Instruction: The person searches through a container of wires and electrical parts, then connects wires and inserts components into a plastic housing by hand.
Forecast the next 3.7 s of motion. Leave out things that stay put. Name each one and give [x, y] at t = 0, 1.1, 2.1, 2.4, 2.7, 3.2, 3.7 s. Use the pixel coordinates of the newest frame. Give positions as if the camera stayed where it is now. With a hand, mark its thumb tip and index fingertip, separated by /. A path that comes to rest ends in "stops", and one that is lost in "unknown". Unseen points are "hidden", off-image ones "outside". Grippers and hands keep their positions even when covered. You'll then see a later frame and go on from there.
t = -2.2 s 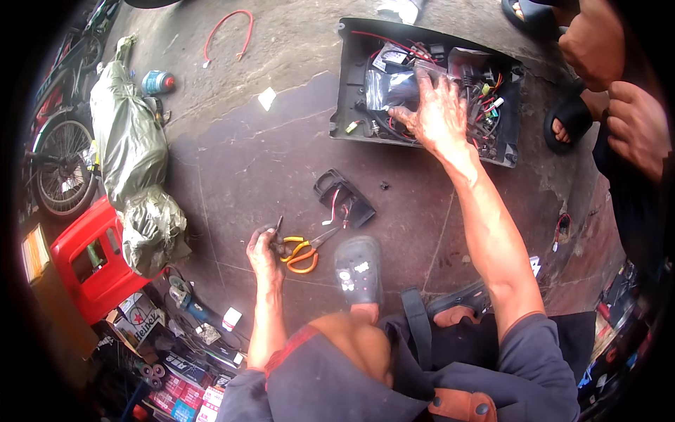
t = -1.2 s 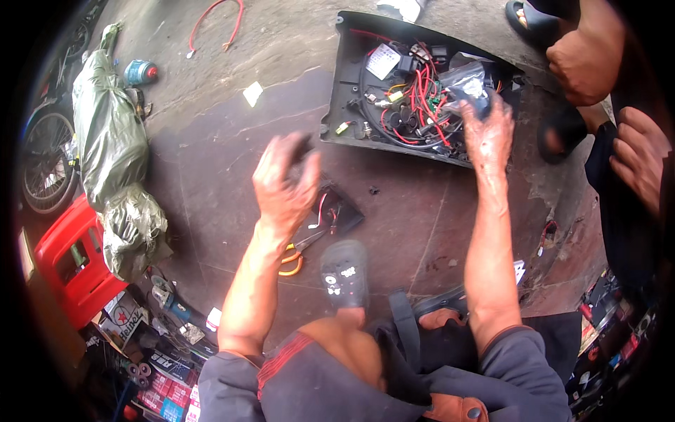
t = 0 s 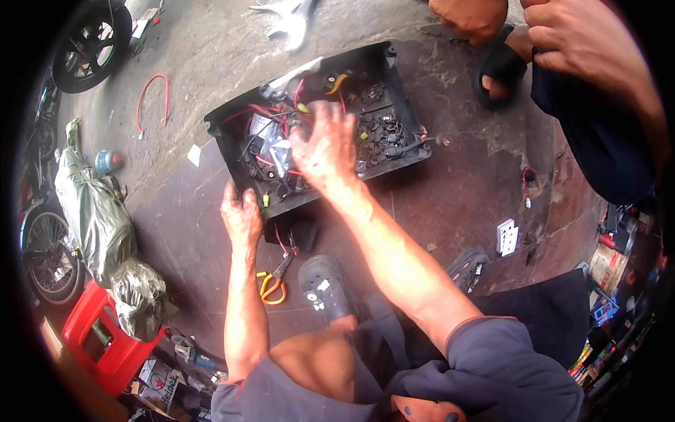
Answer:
black plastic parts bin: [320, 129] [292, 181] stops
clear zip bag of small parts: [281, 151] [228, 211] stops
tangle of red and black wires: [304, 121] [289, 149] [262, 179] [259, 179] [257, 181] [266, 188] [275, 187]
small pink box: hidden hidden [174, 177] [211, 181] [246, 184] [254, 183] [267, 182]
left hand: [249, 190]/[244, 170] [215, 196]/[210, 174] [168, 181]/[165, 162] [272, 243]/[232, 194] [248, 211]/[234, 190] [233, 191]/[218, 182] [262, 219]/[249, 181]
right hand: [294, 130]/[313, 108] [318, 162]/[317, 138] [302, 198]/[301, 166] [246, 230]/[256, 176] [245, 248]/[237, 194] [344, 125]/[345, 107] [346, 193]/[339, 177]

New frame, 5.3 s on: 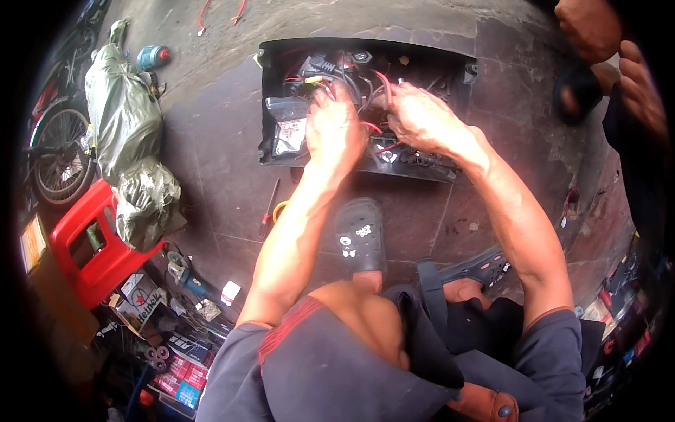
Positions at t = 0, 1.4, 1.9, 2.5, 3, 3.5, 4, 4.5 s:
tangle of red and black wires: [343, 90] [332, 104] [330, 102] [335, 96] [344, 80] stops
small pink box: hidden [303, 96] [308, 95] [318, 92] [338, 78] stops
left hand: [357, 124]/[335, 89] [311, 118]/[303, 95] [316, 118]/[306, 94] [328, 109]/[314, 86] [344, 95]/[328, 76] [351, 94]/[332, 76] [348, 91]/[330, 77] [348, 87]/[331, 78]
right hand: [396, 115]/[380, 105] [410, 124]/[402, 114] [404, 120]/[403, 112] [395, 124]/[402, 111] [387, 116]/[385, 102] [391, 112]/[392, 99] [395, 109]/[385, 104] [398, 109]/[383, 99]

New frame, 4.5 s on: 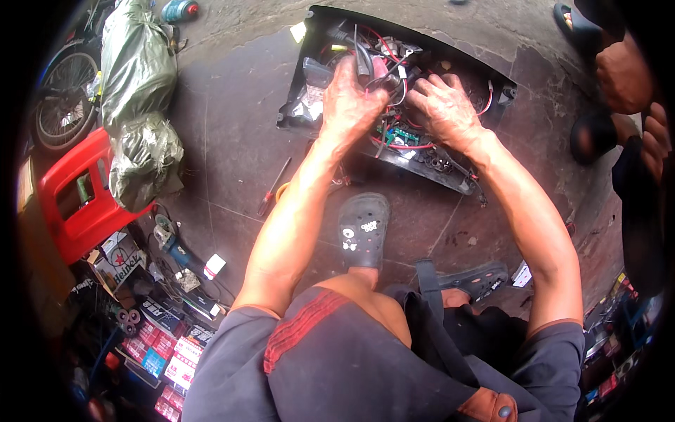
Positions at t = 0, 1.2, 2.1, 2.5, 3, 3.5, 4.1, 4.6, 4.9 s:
black plastic parts bin: [397, 97] [397, 97] [397, 97] [397, 97] [397, 97] [450, 58] [507, 131] stops
clear zip bag of small parts: [313, 91] [313, 91] [313, 91] [313, 91] [313, 91] [386, 47] [494, 65] stops
tangle of red and black wires: [380, 68] [380, 66] [377, 81] [377, 81] [377, 81] [438, 45] [510, 109] stops
small pink box: [379, 68] [379, 66] [387, 76] [387, 76] [387, 76] [443, 38] [523, 108] stops
black plastic housing with wire leads: hidden hidden hidden [351, 128] [351, 128] [351, 128] [350, 145] [352, 161] [346, 163]
small white wire connector: hidden hidden hidden hidden hidden hidden [337, 152] [343, 138] [344, 139]
left hand: [383, 79]/[366, 65] [388, 86]/[366, 63] [330, 164]/[335, 145] [332, 198]/[334, 193] [360, 168]/[361, 159] [362, 153]/[362, 145] [338, 149]/[340, 144] [346, 140]/[348, 135] [332, 140]/[334, 132]
right hand: [424, 111]/[412, 99] [420, 109]/[418, 103] [348, 155]/[345, 159] [334, 183]/[318, 169] [369, 134]/[350, 114] [453, 124]/[465, 114] [358, 132]/[345, 122] [363, 147]/[363, 131] [360, 146]/[362, 140]

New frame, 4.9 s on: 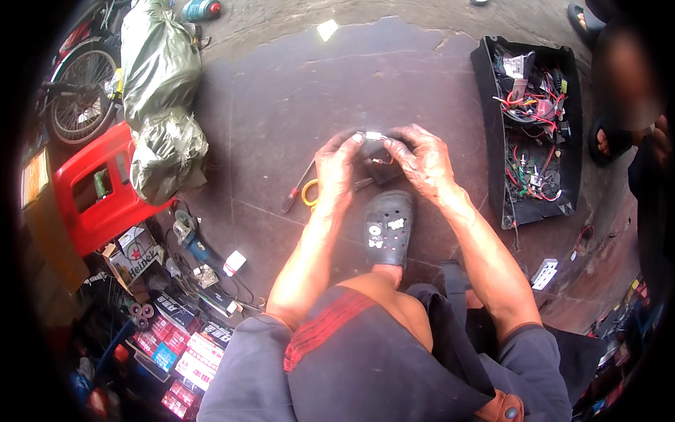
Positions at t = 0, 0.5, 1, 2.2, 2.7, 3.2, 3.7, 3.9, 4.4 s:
left hand: [360, 137]/[362, 130] [365, 137]/[363, 127] [363, 141]/[364, 131] [376, 141]/[375, 132] [378, 144]/[374, 132] [379, 143]/[376, 132] [385, 144]/[383, 132] [381, 144]/[379, 131] [388, 143]/[385, 132]

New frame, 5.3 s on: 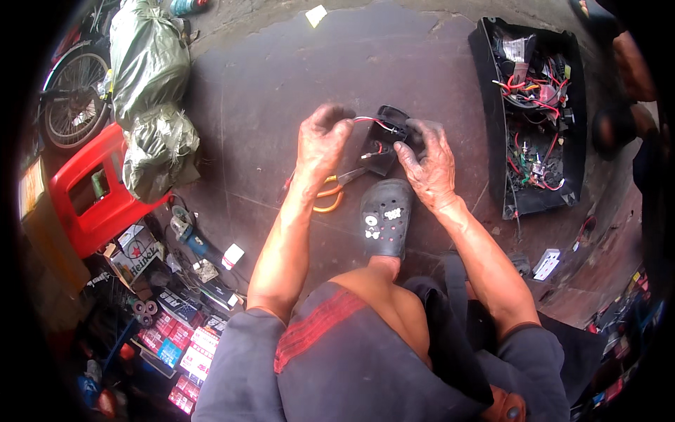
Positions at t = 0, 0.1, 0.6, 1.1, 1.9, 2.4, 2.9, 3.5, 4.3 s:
small white wire connector: [346, 121] [346, 124] [341, 135] [336, 147] stops
left hand: [350, 123]/[349, 114] [353, 125]/[351, 117] [383, 150]/[387, 139] [378, 140]/[390, 140] [385, 132]/[388, 134] [385, 134]/[379, 124] stops
right hand: [401, 145]/[412, 123] [401, 146]/[410, 122] [403, 135]/[407, 120] [403, 125]/[401, 119] [399, 126]/[396, 123] [400, 125]/[399, 118] stops

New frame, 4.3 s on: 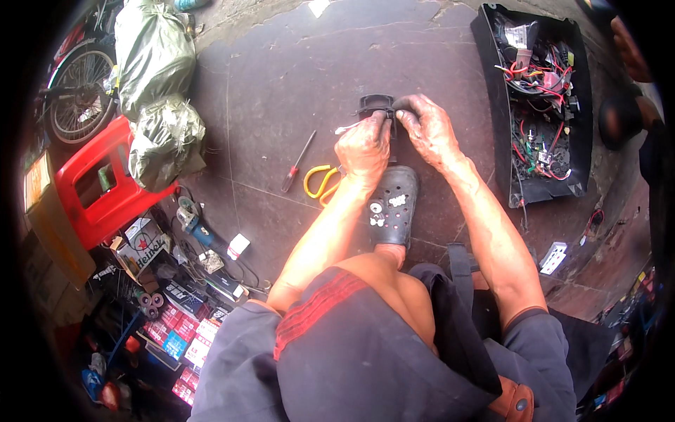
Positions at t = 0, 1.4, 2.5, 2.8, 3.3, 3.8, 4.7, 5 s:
right hand: [404, 113]/[401, 106] [408, 117]/[409, 111] [408, 118]/[409, 117] [408, 121]/[411, 121] stops

